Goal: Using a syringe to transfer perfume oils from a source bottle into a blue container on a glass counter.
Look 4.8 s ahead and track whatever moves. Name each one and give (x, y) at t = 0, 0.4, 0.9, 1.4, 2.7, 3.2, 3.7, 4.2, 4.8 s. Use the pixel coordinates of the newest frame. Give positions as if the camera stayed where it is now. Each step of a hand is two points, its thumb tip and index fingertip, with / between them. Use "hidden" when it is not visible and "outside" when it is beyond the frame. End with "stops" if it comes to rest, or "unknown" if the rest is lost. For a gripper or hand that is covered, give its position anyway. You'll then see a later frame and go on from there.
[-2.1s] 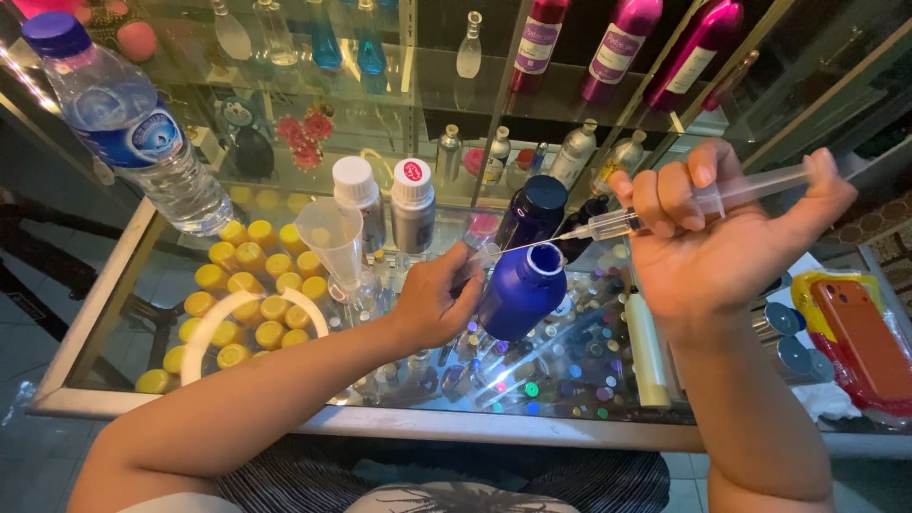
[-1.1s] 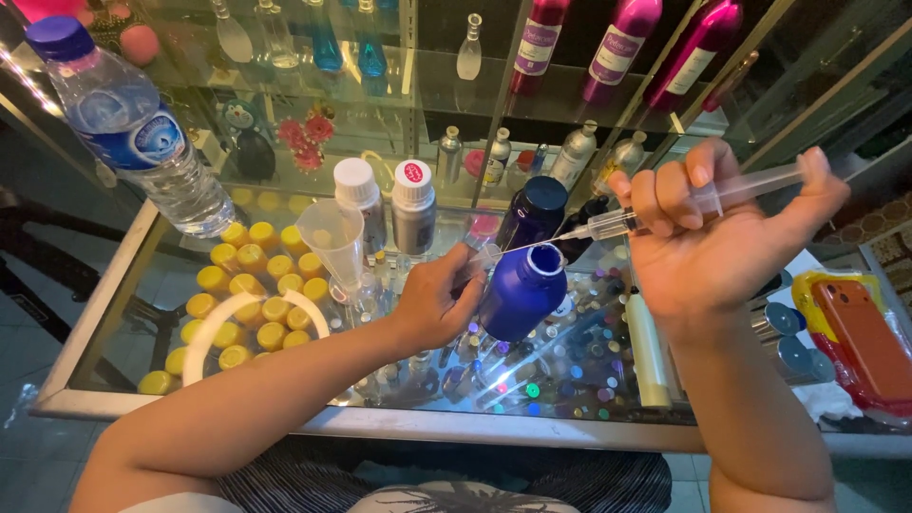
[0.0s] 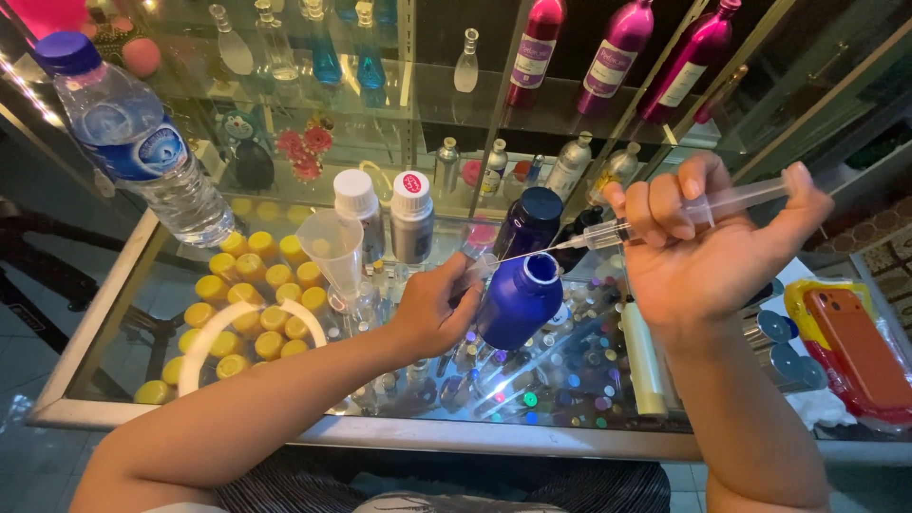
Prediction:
right hand: (801, 175)/(697, 209) (801, 175)/(697, 209) (798, 175)/(695, 209) (800, 173)/(696, 211) (788, 173)/(693, 208) (783, 172)/(690, 208) (781, 175)/(691, 213) stops

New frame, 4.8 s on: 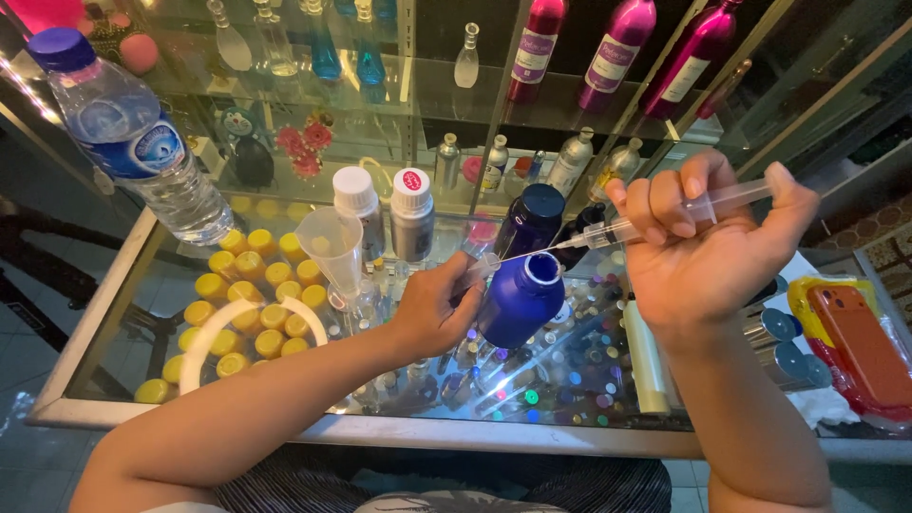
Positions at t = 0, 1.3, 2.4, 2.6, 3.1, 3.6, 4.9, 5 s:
right hand: (784, 172)/(696, 211) (776, 172)/(694, 209) stops

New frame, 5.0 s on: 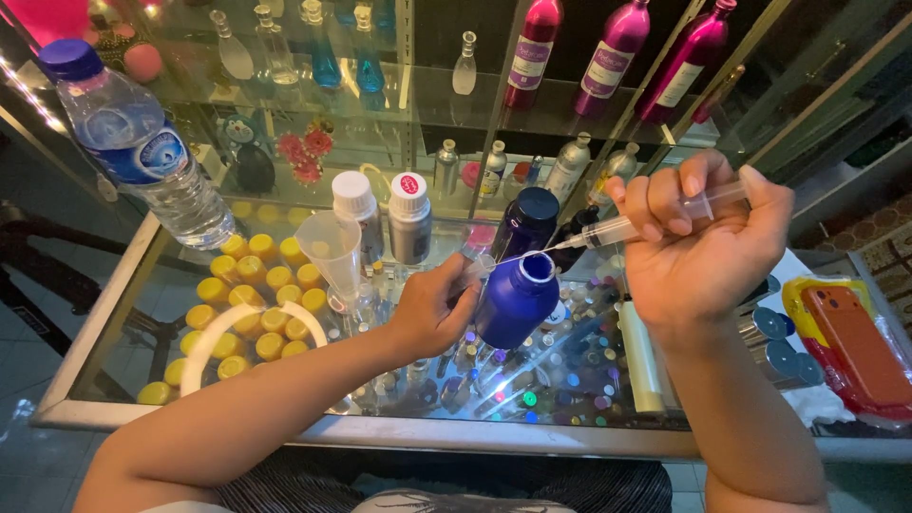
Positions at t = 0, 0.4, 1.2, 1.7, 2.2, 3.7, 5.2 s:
clear plastic syringe: (667, 215) (667, 214) (665, 214) (670, 216) (761, 276) (621, 243) (592, 234)
narrow plastic graduated cylinder: (463, 282) (464, 281) (465, 281) (464, 281) (450, 260) (575, 203) (550, 223)
clear conical measuring cup: (335, 261) (335, 261) (335, 261) (335, 261) (335, 261) hidden (453, 260)
left hand: (476, 285)/(461, 295) (476, 286)/(464, 294) (476, 288)/(462, 296) (474, 285)/(465, 291) (462, 264)/(449, 281) (383, 257)/(297, 183) (475, 289)/(457, 234)
right hand: (752, 174)/(693, 204) (746, 175)/(690, 205) (738, 175)/(699, 200) (754, 177)/(711, 194) (877, 254)/(869, 274) (582, 239)/(594, 197) (595, 237)/(584, 205)

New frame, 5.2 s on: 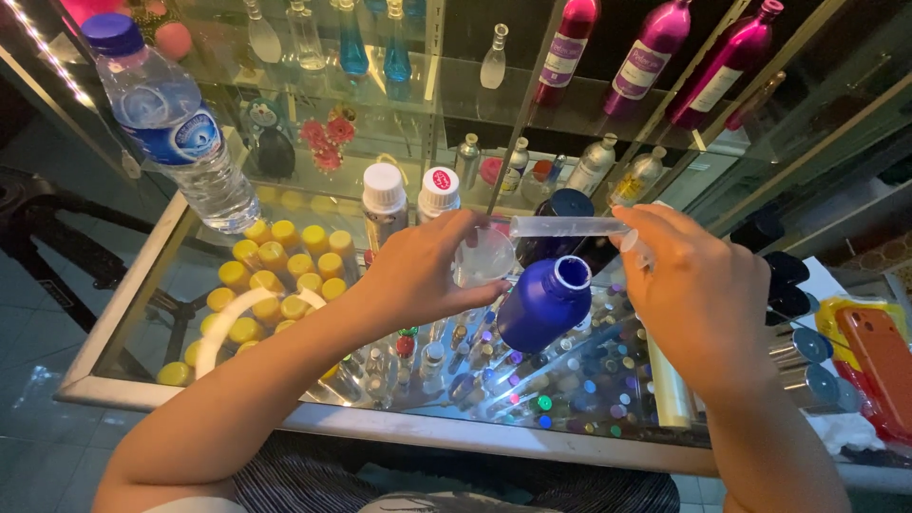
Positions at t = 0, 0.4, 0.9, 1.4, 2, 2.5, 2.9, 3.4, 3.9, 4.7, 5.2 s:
clear plastic syringe: (628, 241) (629, 242) (628, 241) (627, 242) (625, 242) (626, 241) (629, 240) (643, 233) (631, 236) (611, 242) (606, 243)
narrow plastic graduated cylinder: (584, 227) (583, 228) (584, 228) (583, 228) (581, 228) (582, 225) (584, 223) (594, 210) (584, 214) (571, 222) (572, 225)
right hand: (631, 244)/(622, 210) (630, 241)/(620, 210) (630, 238)/(621, 209) (631, 240)/(619, 209) (627, 238)/(616, 208) (627, 236)/(618, 208) (626, 234)/(618, 204) (642, 219)/(636, 189) (635, 223)/(622, 194) (650, 221)/(601, 196) (637, 230)/(596, 202)

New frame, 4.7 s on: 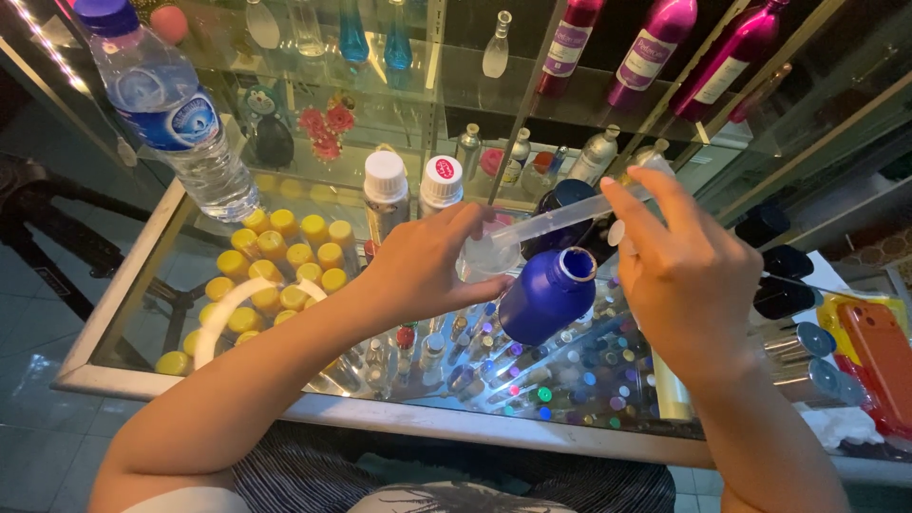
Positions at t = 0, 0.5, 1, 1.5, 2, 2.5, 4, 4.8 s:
clear plastic syringe: (617, 234) (612, 234) (612, 238) (618, 233) (613, 235) (612, 237) (642, 237) (641, 248)
clear conical measuring cup: (487, 252) (487, 253) (488, 252) (488, 250) (489, 250) (487, 251) (455, 230) (405, 221)
left hand: (508, 285)/(494, 228) (508, 285)/(493, 224) (508, 284)/(490, 227) (508, 282)/(486, 233) (509, 283)/(491, 225) (509, 282)/(493, 223) (488, 259)/(449, 208) (453, 246)/(367, 204)
right hand: (657, 213)/(608, 186) (643, 222)/(603, 192) (640, 223)/(604, 197) (651, 221)/(609, 190) (651, 229)/(605, 197) (645, 232)/(605, 199) (643, 197)/(628, 181) (624, 203)/(620, 185)

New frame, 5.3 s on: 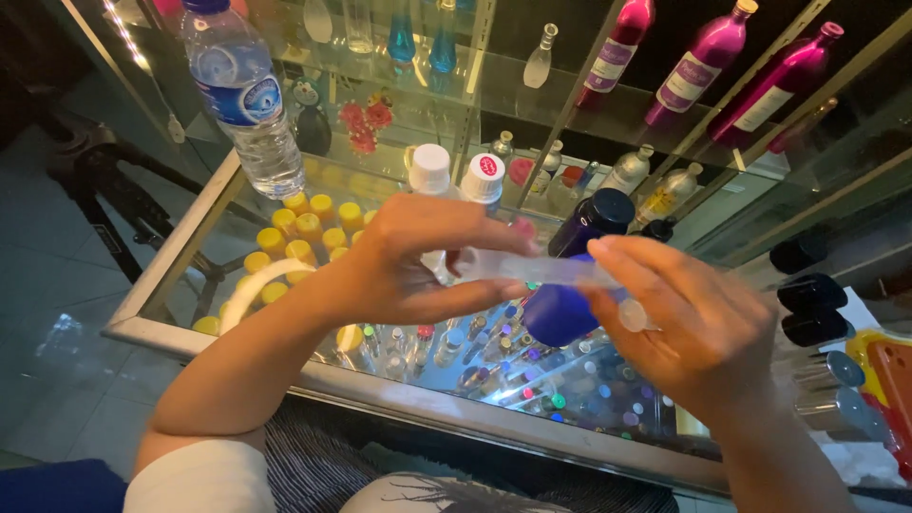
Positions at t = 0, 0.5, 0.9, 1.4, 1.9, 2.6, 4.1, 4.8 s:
clear plastic syringe: (636, 315) (714, 287) (714, 298) (721, 410) hidden hidden (642, 363) (642, 363)
narrow plastic graduated cylinder: (549, 271) (329, 203) (328, 208) (318, 216) (324, 205) stops
bright blue bottle: (561, 313) (561, 313) (561, 313) (561, 313) (561, 313) (579, 298) stops
left hand: (514, 293)/(530, 254) (339, 180)/(307, 183) (330, 198)/(301, 195) (325, 196)/(300, 186) (498, 328)/(474, 311) (596, 340)/(569, 248) (589, 340)/(575, 257) (588, 340)/(571, 259)
right hand: (589, 286)/(602, 248) (657, 401)/(680, 314) (716, 404)/(712, 332) outside/(666, 497) (585, 426)/(578, 401) (589, 334)/(595, 314) (611, 299)/(579, 259) (593, 279)/(599, 223)

